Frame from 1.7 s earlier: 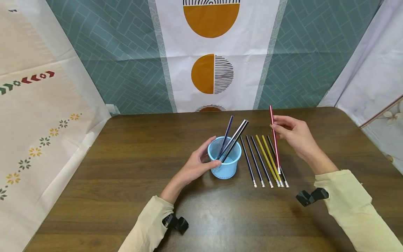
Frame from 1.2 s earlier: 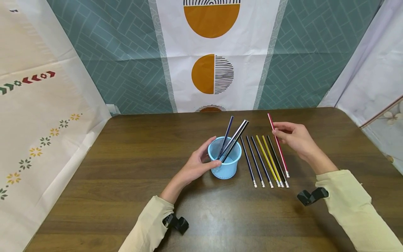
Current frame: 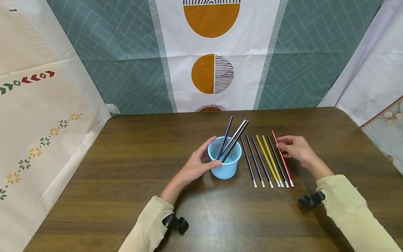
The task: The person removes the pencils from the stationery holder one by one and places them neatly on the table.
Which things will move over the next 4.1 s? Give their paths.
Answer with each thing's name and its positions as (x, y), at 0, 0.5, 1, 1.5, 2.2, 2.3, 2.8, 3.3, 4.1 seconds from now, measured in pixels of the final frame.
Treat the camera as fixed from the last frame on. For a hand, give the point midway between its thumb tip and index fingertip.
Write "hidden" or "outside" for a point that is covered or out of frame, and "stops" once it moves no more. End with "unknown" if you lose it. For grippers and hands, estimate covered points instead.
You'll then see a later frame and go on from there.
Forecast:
right hand: (275, 143) (277, 146) (276, 146) (276, 146) (273, 139) (271, 138) (261, 137) (250, 136) (239, 137)

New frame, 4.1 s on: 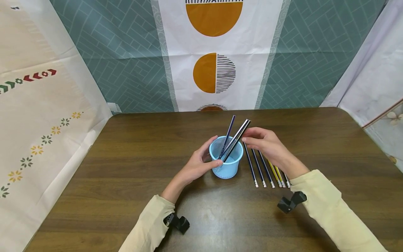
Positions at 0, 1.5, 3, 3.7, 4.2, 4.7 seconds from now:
black pencil: (236, 143) (239, 141) (254, 125) (261, 125) (264, 129) (271, 135)
right hand: (241, 137) (239, 137) (254, 118) (258, 113) (260, 116) (267, 119)

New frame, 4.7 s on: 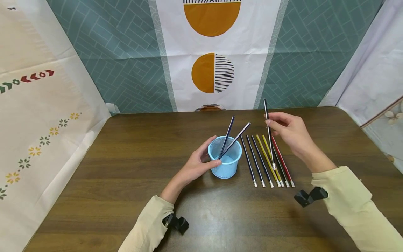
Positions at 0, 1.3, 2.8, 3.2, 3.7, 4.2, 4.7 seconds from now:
black pencil: (269, 134) (288, 150) (290, 159) (291, 160) (289, 157) stops
right hand: (266, 118) (279, 134) (282, 146) (282, 146) (282, 145) (280, 142) (269, 139)

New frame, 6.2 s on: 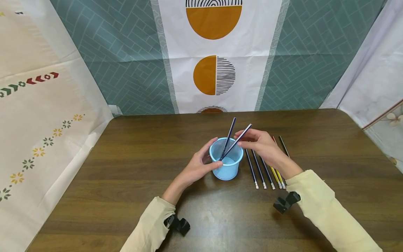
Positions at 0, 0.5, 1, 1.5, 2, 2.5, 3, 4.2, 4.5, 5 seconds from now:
purple pencil: (236, 143) (236, 142) (235, 143) (237, 141) (241, 135) (245, 127) (253, 122) (269, 136) (273, 139) (282, 145)
right hand: (236, 140) (235, 141) (234, 139) (237, 133) (241, 127) (243, 117) (251, 109) (264, 120) (267, 122) (275, 128)

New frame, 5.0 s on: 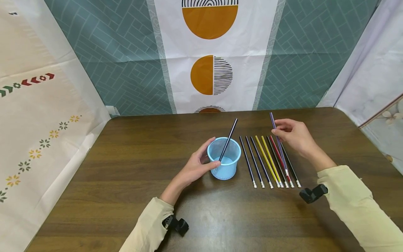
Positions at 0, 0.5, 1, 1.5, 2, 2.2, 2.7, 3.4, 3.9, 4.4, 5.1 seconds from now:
purple pencil: (279, 143) (291, 150) (297, 157) (296, 159) stops
right hand: (273, 127) (281, 134) (287, 141) (287, 144) (287, 146) (287, 146) (287, 146) (283, 138) (267, 135) (249, 134) (232, 133)

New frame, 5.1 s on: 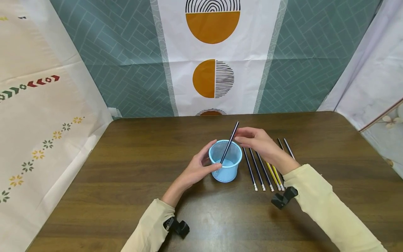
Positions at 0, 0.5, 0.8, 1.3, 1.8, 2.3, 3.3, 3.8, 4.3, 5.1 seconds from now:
dark blue pencil: (229, 143) (229, 143) (229, 143) (230, 141) (234, 136) (249, 122) (277, 123) (282, 126) (289, 135) (297, 146)
right hand: (234, 136) (229, 136) (228, 137) (230, 134) (236, 126) (250, 111) (274, 106) (278, 110) (282, 117) (288, 129)

